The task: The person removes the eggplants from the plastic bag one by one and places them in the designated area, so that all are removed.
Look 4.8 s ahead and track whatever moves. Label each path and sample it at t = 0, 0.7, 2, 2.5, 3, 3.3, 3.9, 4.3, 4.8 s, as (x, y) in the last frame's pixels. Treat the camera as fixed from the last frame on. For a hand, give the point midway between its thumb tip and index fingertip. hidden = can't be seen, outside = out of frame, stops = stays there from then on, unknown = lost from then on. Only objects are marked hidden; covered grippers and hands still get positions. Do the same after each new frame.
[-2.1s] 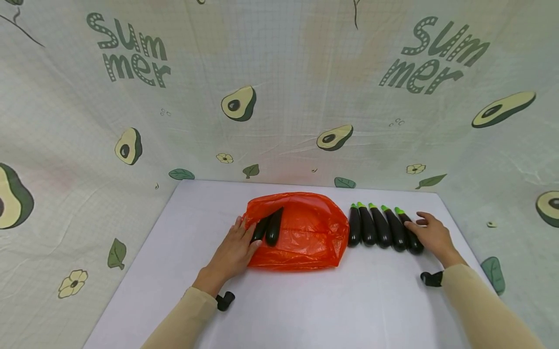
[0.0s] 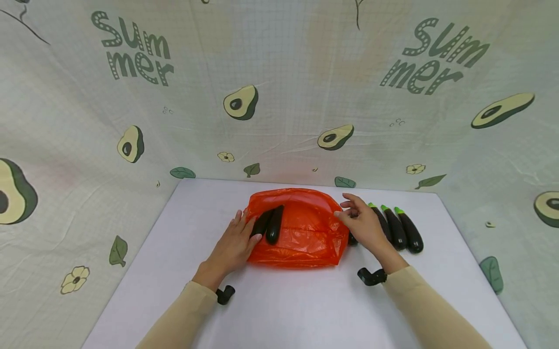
dark purple eggplant with green stem: (275, 225) (275, 225) (275, 226) (287, 224) (294, 221) (299, 221) (302, 219) (306, 220) (309, 220)
right hand: (343, 205) (299, 212) (276, 214) (286, 217) (298, 214) (303, 213) (305, 209) (310, 210) (312, 210)

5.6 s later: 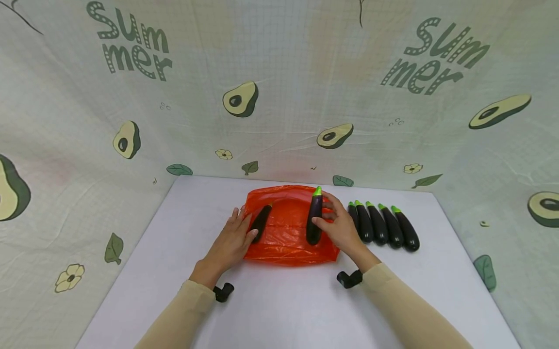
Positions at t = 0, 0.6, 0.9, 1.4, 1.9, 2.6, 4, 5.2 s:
dark purple eggplant with green stem: (315, 217) (324, 219) (330, 219) (342, 223) (353, 233) (361, 252) (365, 273) (364, 270)
right hand: (320, 207) (330, 208) (336, 208) (349, 211) (359, 221) (366, 239) (364, 259) (366, 256)

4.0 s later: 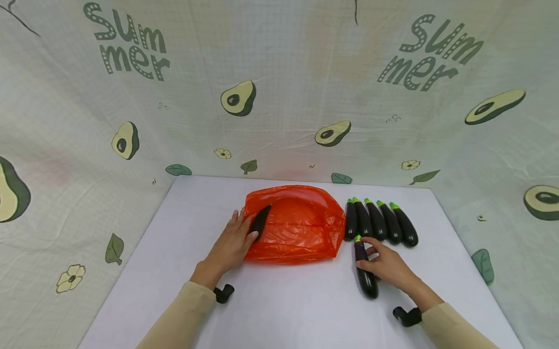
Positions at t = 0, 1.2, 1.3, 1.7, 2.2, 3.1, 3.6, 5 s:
right hand: (363, 256) (365, 252) (365, 251) (367, 247) (365, 231) (322, 211) (289, 207) (266, 208)

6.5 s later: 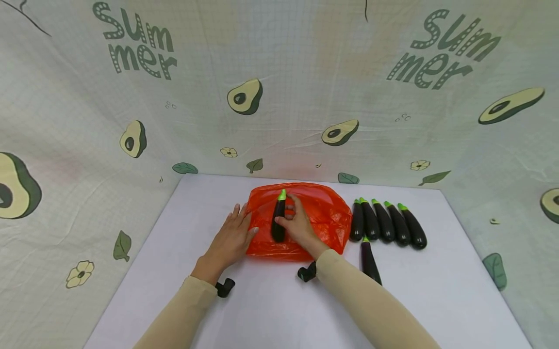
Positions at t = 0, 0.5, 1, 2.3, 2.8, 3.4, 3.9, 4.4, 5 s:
dark purple eggplant with green stem: (279, 217) (283, 216) (292, 215) (319, 216) (335, 217) (352, 222) (368, 226) (383, 233) (390, 249)
right hand: (282, 206) (285, 204) (295, 201) (323, 201) (342, 204) (360, 209) (376, 213) (390, 219) (396, 236)

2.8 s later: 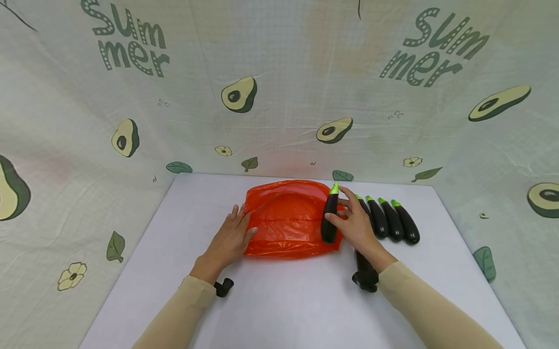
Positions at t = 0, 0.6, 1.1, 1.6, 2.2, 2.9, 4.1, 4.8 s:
dark purple eggplant with green stem: (330, 214) (347, 219) (363, 223) (377, 229) (384, 245) (385, 259) (382, 263) (383, 264)
right hand: (337, 201) (354, 206) (370, 210) (384, 215) (390, 232) (386, 246) (383, 251) (383, 250)

